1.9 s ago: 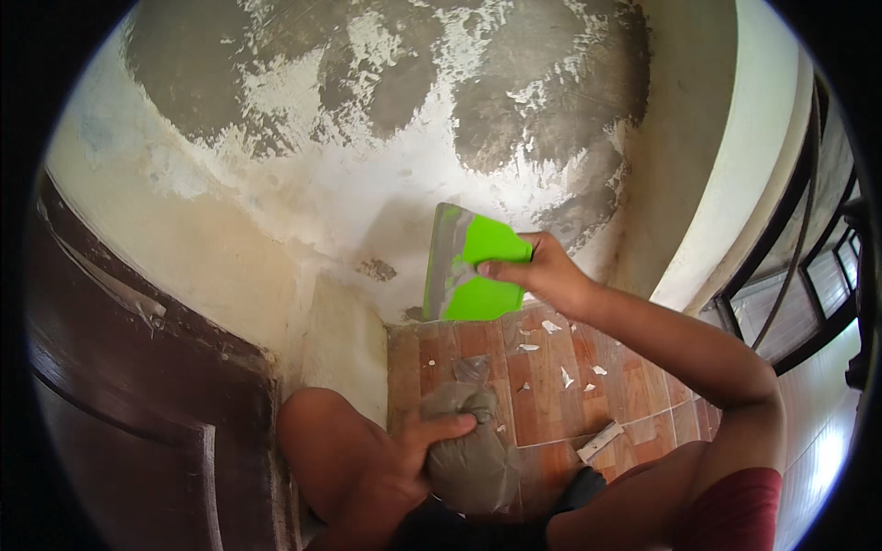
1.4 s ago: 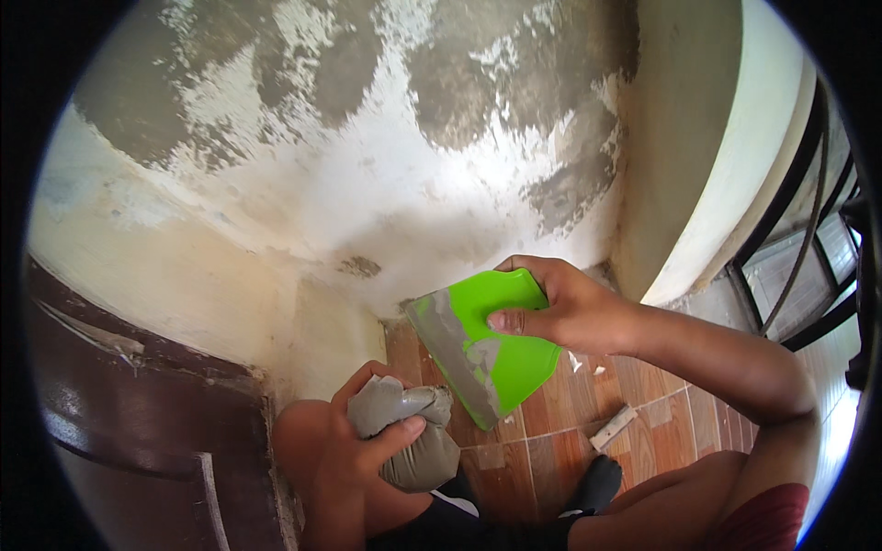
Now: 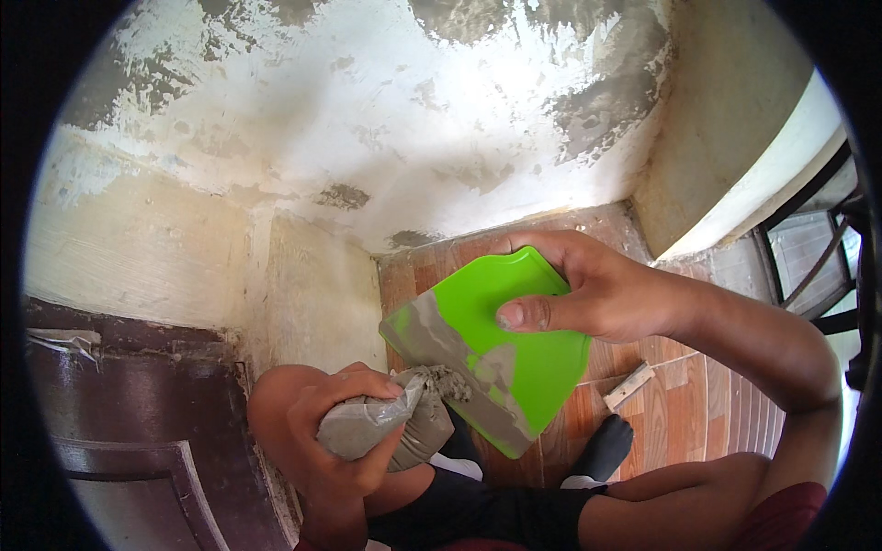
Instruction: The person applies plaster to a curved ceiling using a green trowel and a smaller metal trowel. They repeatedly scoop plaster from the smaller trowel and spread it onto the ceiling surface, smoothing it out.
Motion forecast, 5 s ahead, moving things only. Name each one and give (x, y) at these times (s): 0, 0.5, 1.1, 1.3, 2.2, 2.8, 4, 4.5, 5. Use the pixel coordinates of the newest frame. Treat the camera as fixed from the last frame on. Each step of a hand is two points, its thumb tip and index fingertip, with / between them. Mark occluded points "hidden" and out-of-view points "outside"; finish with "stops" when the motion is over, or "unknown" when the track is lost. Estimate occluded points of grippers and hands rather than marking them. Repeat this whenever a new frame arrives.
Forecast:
green plastic scraper: (489, 349) (512, 334) hidden hidden outside outside outside hidden outside
plastic bag of grey plaster: (390, 420) (360, 391) (387, 365) (362, 359) (357, 351) (346, 348) (340, 346) (335, 368) (348, 360)
left hand: (405, 426)/(378, 393) (351, 384)/(324, 354) (310, 337)/(334, 294) (302, 348)/(323, 298) (297, 307)/(317, 287) (296, 305)/(311, 286) (290, 309)/(306, 294) (282, 310)/(311, 295) (287, 309)/(314, 292)
right hand: (498, 318)/(476, 293) (532, 286)/(486, 268) unknown

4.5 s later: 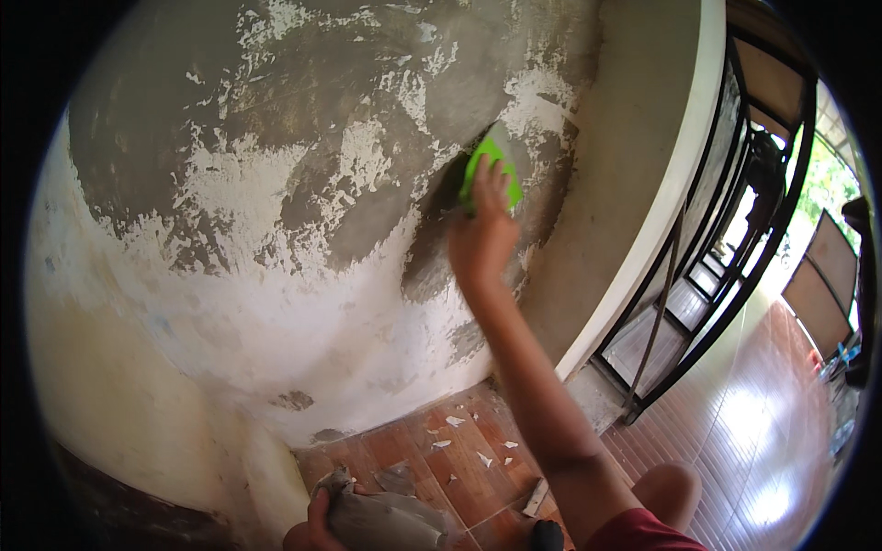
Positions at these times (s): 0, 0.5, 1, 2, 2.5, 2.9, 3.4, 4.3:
green plastic scraper: (492, 168) (366, 237) (453, 189) (437, 186) (511, 188) (405, 206) (495, 170) (516, 148)
plastic bag of grey plaster: (382, 519) (374, 517) (366, 515) (362, 511) (361, 513) (358, 510) (361, 512) (369, 516)
right hand: (470, 214)/(485, 159) (373, 283)/(366, 220) (417, 218)/(450, 166) (412, 219)/(433, 161) (490, 221)/(513, 169) (386, 256)/(385, 196) (483, 205)/(500, 154) (499, 194)/(490, 143)

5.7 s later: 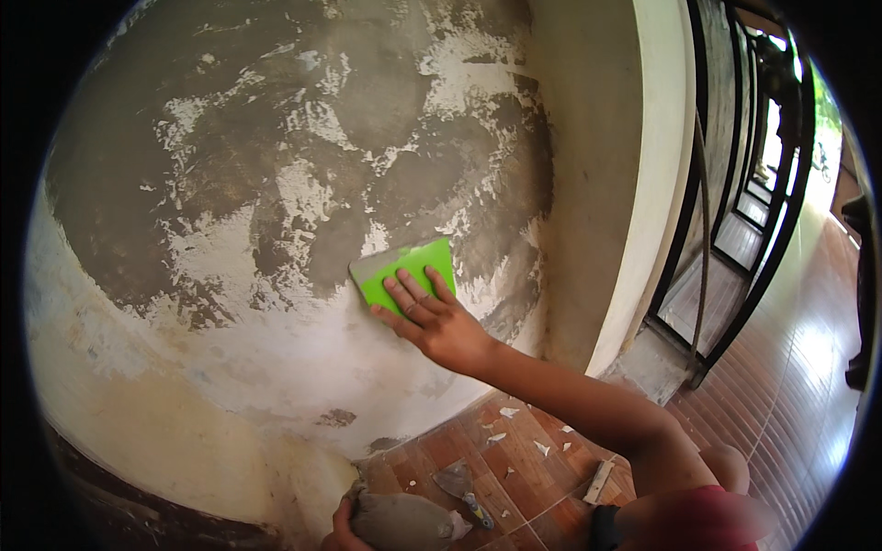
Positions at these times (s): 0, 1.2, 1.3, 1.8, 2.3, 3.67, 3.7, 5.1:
green plastic scraper: (404, 277) (361, 283) (358, 297) (460, 178) (324, 273) (482, 52) (477, 55) (359, 459)
plastic bag of grey plaster: (401, 521) (420, 516) (422, 519) (428, 524) (417, 525) (408, 504) (408, 504) (394, 506)
left hand: (343, 499)/(371, 488) (376, 496)/(389, 481) (376, 496)/(390, 480) (382, 502)/(398, 491) (362, 507)/(379, 495) (366, 495)/(386, 481) stops
right hand: (412, 326)/(376, 303) (349, 330)/(322, 294) (353, 347)/(320, 309) (429, 205)/(441, 145) (318, 313)/(305, 259) (494, 96)/(470, 39) (486, 100)/(460, 45) (377, 424)/(362, 395)

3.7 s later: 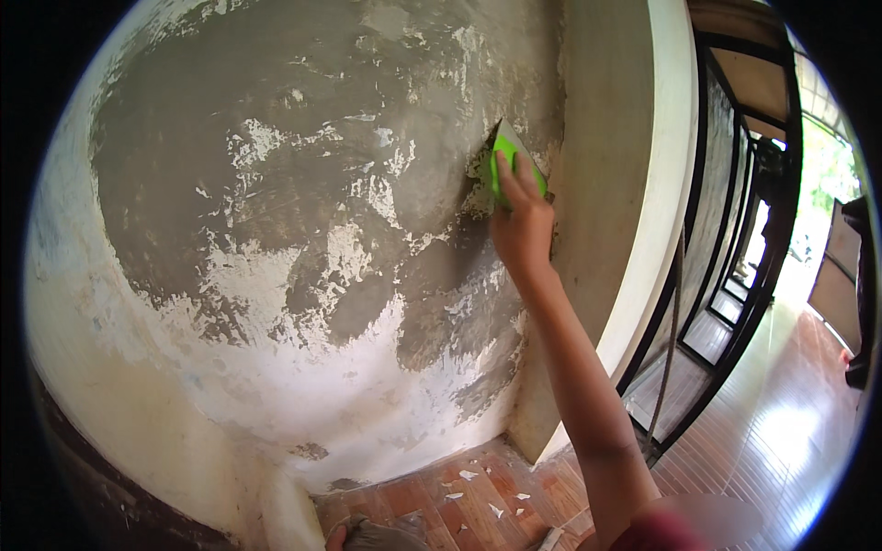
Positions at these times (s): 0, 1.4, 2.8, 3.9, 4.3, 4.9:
green plastic scraper: (514, 165) (342, 490) (342, 488) hidden hidden hidden
plastic bag of grey plaster: (379, 537) (365, 538) (358, 528) hidden hidden hidden
right hand: (511, 206)/(503, 154) (367, 462)/(358, 435) (453, 201)/(482, 161) (491, 230)/(518, 205) (345, 267)/(356, 206) (348, 323)/(337, 270)

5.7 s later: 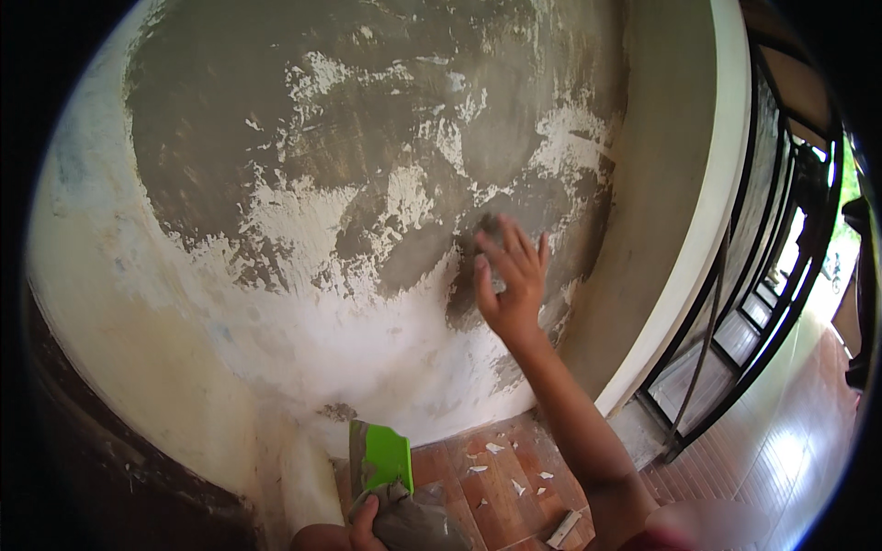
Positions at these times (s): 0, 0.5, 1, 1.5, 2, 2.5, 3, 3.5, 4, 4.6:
green plastic scraper: (380, 461) (381, 461) (375, 459) (379, 459) (386, 458) (463, 399) (488, 442) (609, 197) (535, 197) (518, 247)
plastic bag of grey plaster: (407, 521) (409, 525) (404, 522) (409, 522) (421, 533) (430, 538) (430, 533) (405, 512) (397, 504) (408, 513)
left hand: (368, 500)/(392, 488) (364, 499)/(384, 485) (356, 496)/(373, 482) (366, 502)/(378, 485) (382, 503)/(394, 488) (405, 510)/(424, 498) (430, 521)/(412, 503) (406, 506)/(402, 494) stops
right hand: (474, 264)/(480, 235) (486, 224)/(519, 185) (599, 185)/(588, 164) (531, 254)/(487, 261) (405, 450)/(402, 456) (481, 386)/(468, 383) (502, 411)/(483, 411) (604, 222)/(604, 192) (537, 238)/(517, 199) (534, 289)/(511, 255)

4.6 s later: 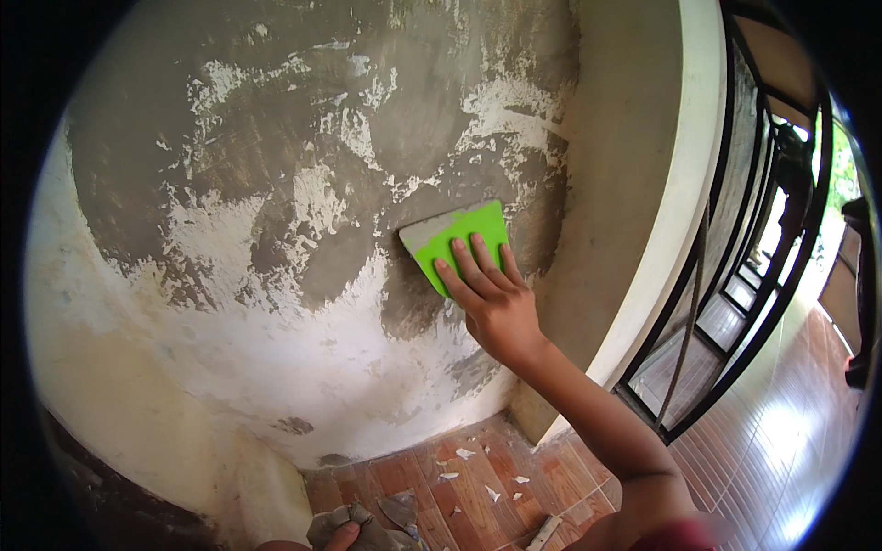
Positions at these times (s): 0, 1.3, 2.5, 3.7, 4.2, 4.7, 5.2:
green plastic scraper: (456, 244) (437, 218) (478, 149) (423, 304) (422, 489) (419, 495) (426, 503)
plastic bag of grey plaster: (358, 533) (355, 532) (357, 539) outside outside outside outside
left hand: (355, 526)/(350, 510) (355, 526)/(352, 513) (350, 524)/(349, 511) (351, 537)/(349, 522) outside/(367, 537) outside/(390, 547) outside/(383, 541)
right hand: (480, 290)/(447, 255) (455, 267)/(414, 236) (500, 210)/(465, 158) (464, 324)/(427, 302) (438, 472)/(405, 454) (428, 479)/(399, 464) (421, 471)/(406, 472)

